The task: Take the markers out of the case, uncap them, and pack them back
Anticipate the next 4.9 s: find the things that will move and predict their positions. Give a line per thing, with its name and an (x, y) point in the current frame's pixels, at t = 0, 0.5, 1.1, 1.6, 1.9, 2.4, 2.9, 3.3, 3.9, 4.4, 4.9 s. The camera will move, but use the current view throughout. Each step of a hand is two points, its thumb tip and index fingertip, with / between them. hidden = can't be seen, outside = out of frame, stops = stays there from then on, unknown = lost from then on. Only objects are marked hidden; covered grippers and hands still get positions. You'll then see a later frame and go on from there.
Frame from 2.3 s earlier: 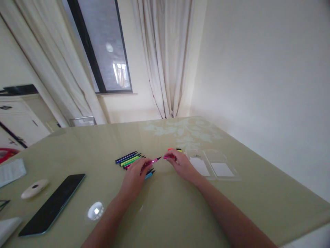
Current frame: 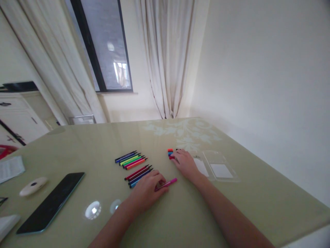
red marker: (137, 172) (140, 170) (145, 164) (155, 166) (155, 167) (158, 178) (159, 185) stops
dark purple marker: (140, 174) (140, 174) (140, 174) (140, 174) (140, 174) (140, 174) (140, 174) (142, 172) (140, 169) (149, 165) (155, 166)
red marker cap: (172, 158) (172, 160) (166, 157) (164, 162) (164, 163) (167, 174) (169, 178) (169, 178) hidden hidden hidden
dark purple marker cap: (171, 155) (171, 155) (171, 155) (171, 155) (171, 155) (171, 155) (171, 157) (171, 160) (166, 159) (162, 160) (162, 163)
left hand: (166, 185)/(164, 185) (139, 167)/(139, 168) (145, 163)/(146, 164) (153, 166)/(154, 166) (155, 166)/(157, 166) (162, 178)/(161, 180) (141, 166)/(141, 168) (145, 172)/(144, 173) (142, 170)/(143, 168) (150, 166)/(152, 164) (154, 166)/(158, 165)
right hand: (172, 159)/(171, 158) (172, 160)/(171, 161) (165, 159)/(164, 158) (161, 163)/(160, 163) (161, 164)/(160, 164) (174, 153)/(171, 153) (173, 160)/(170, 158) (172, 161)/(170, 161) (167, 160)/(163, 159) (162, 161)/(161, 160) (161, 164)/(160, 163)

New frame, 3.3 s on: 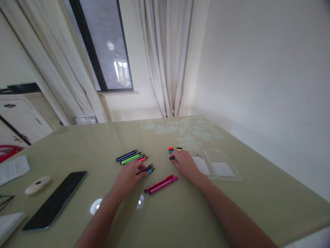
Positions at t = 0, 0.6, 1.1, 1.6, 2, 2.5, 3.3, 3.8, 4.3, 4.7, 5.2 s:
dark purple marker: (142, 171) (141, 168) (150, 164) (156, 165) (158, 167) (158, 181) stops
light blue marker: (150, 172) (150, 172) hidden hidden hidden (145, 168) (150, 166) (155, 166) (154, 168) (156, 178) (156, 178)
brown marker: hidden hidden hidden hidden (131, 169) (131, 169) (131, 169) (131, 169) (131, 169) (143, 166) (142, 166)
dark purple marker cap: (172, 158) (167, 157) (163, 158) (163, 161) (165, 161) (169, 174) hidden hidden hidden hidden hidden
light blue marker cap: (171, 152) hidden hidden hidden hidden (172, 152) (165, 160) (163, 162) (161, 164) (167, 173) hidden
brown marker cap: (171, 150) (171, 150) (171, 150) (171, 150) (171, 150) (171, 150) (171, 150) (171, 150) (171, 150) (171, 150) (173, 156)
left hand: (146, 171)/(145, 171) (143, 169)/(144, 167) (151, 165)/(153, 163) (155, 165)/(159, 164) (158, 169)/(160, 167) (147, 164)/(148, 165) (152, 167)/(151, 166) (154, 168)/(153, 167) (157, 168)/(157, 169) (150, 166)/(150, 167) (141, 166)/(142, 165)
right hand: (173, 160)/(171, 159) (167, 159)/(164, 158) (163, 159)/(161, 158) (162, 162)/(161, 161) (168, 155)/(166, 155) (174, 158)/(169, 152) (165, 161)/(163, 160) (162, 162)/(161, 162) (163, 161)/(162, 163) (178, 154)/(171, 149) (173, 157)/(171, 158)

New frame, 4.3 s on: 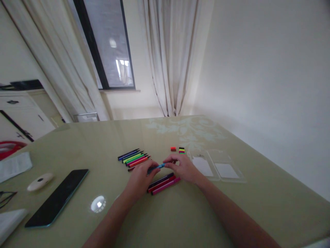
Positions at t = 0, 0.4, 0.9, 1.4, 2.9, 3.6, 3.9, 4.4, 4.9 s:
light blue marker: (156, 168) (158, 179) stops
brown marker: (132, 169) (145, 166) (143, 165) (154, 164) (157, 171) stops
dark blue marker: (131, 156) (131, 156) (131, 156) (131, 156) (131, 156) (130, 157) (130, 156) (130, 156) (155, 158)
light blue marker cap: (163, 165) (169, 173) hidden hidden hidden hidden hidden hidden hidden
brown marker cap: (173, 150) (173, 150) (176, 157) (168, 159) (166, 166) hidden hidden hidden hidden
dark blue marker cap: hidden hidden hidden hidden (181, 161) (180, 161) (180, 161) (178, 159) (171, 154)
left hand: (159, 169)/(159, 169) (152, 166)/(152, 167) (142, 165)/(143, 165) (153, 165)/(154, 167) (131, 158)/(132, 157) (122, 158)/(122, 158) (122, 158)/(121, 159) (124, 157)/(125, 158) (149, 159)/(151, 158)
right hand: (165, 161)/(164, 163) (180, 155)/(173, 149) (175, 157)/(173, 158) (165, 161)/(164, 161) (182, 160)/(182, 161) (181, 162)/(180, 161) (180, 161)/(179, 161) (178, 161)/(178, 160) (170, 156)/(169, 154)

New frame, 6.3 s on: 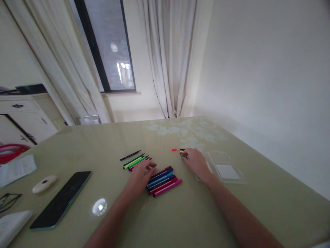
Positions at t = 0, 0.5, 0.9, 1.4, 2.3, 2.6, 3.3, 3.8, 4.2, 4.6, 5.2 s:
dark green marker: (134, 160) (134, 160) (144, 155) (157, 161) (159, 163) (161, 164) (158, 169) stops
bright green marker: (139, 162) (139, 162) (139, 162) (139, 162) (139, 162) (139, 162) (139, 162) (140, 162) (154, 161) (158, 163) (160, 166)
dark green marker cap: (185, 158) (182, 159) (175, 154) (171, 157) (170, 160) (170, 161) hidden hidden hidden hidden hidden
bright green marker cap: hidden hidden hidden hidden hidden hidden (183, 156) (182, 158) (176, 156) (170, 159) (167, 164)
left hand: (154, 167)/(155, 167) (128, 161)/(129, 162) (139, 158)/(141, 156) (152, 162)/(154, 160) (154, 165)/(156, 163) (156, 166)/(158, 166) (133, 161)/(134, 161) (136, 163)/(136, 163) (151, 163)/(153, 162) (154, 165)/(157, 164) (156, 166)/(161, 167)
right hand: (184, 157)/(183, 156) (183, 159)/(180, 157) (175, 155)/(172, 154) (171, 158)/(168, 156) (170, 161)/(168, 160) (177, 152)/(174, 150) (185, 156)/(184, 156) (184, 158)/(182, 157) (176, 156)/(175, 156) (171, 159)/(168, 158) (168, 163)/(166, 163)

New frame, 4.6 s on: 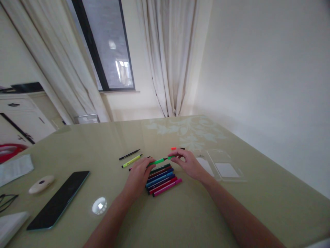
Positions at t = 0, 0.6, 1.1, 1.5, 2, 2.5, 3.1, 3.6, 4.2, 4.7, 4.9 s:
bright green marker: (157, 162) (161, 165) (160, 169) stops
magenta marker: (140, 163) (140, 163) (140, 163) (140, 163) (143, 164) (153, 161) (160, 164) (160, 166) (157, 172) stops
magenta marker cap: (182, 153) (182, 153) (182, 153) (182, 155) (179, 153) (171, 155) (169, 160) (168, 161) hidden hidden hidden
left hand: (154, 164)/(157, 163) (156, 165)/(161, 166) (156, 166)/(159, 170) (136, 161)/(138, 161) (139, 164)/(141, 165) (151, 161)/(154, 161) (156, 164)/(161, 163) (158, 167)/(160, 166) (141, 164)/(142, 165) (135, 160)/(136, 161) (130, 160)/(131, 160)
right hand: (171, 158)/(168, 157) (168, 162)/(166, 162) (186, 148)/(183, 148) (183, 155)/(182, 155) (181, 153)/(179, 154) (171, 156)/(170, 156) (169, 159)/(167, 159) (177, 150)/(173, 150) (183, 156)/(182, 156) (179, 153)/(178, 153) (176, 154)/(176, 152)

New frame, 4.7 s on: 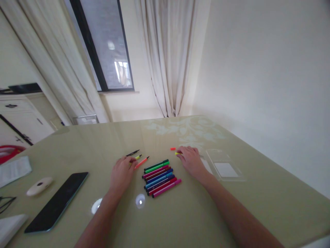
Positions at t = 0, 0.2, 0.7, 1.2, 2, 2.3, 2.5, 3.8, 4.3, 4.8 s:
yellow marker: (136, 158) (134, 160) (155, 160) (161, 162) (156, 168) stops
orange marker: (140, 164) (140, 164) hidden hidden (141, 162) (144, 159) (149, 160) (160, 164) (159, 170) (159, 170)
black marker: (131, 154) (131, 154) (131, 154) (131, 154) (131, 154) (131, 154) (131, 154) (131, 154) (131, 155) (144, 155)
yellow marker cap: (177, 153) (176, 153) (170, 156) (169, 161) (165, 164) hidden hidden hidden hidden hidden
orange marker cap: (173, 149) (173, 149) (173, 149) (173, 149) (173, 152) (174, 156) (174, 157) (169, 161) (170, 165) hidden
black marker cap: (181, 149) (181, 149) (181, 149) (181, 149) (181, 149) (181, 149) (181, 149) (181, 149) (180, 153) (179, 158)
left hand: (134, 160)/(136, 161) (129, 160)/(130, 161) (151, 163)/(151, 161) (153, 164)/(155, 164) (137, 163)/(138, 163) (142, 160)/(143, 161) (146, 161)/(147, 161) (155, 165)/(159, 164) (131, 159)/(133, 154) (138, 157)/(140, 156)
right hand: (178, 153)/(177, 154) (176, 154)/(175, 153) (170, 157)/(168, 155) (167, 160)/(166, 160) (175, 155)/(172, 151) (178, 155)/(175, 156) (176, 156)/(173, 157) (169, 160)/(167, 160) (177, 154)/(174, 154) (182, 153)/(179, 156)

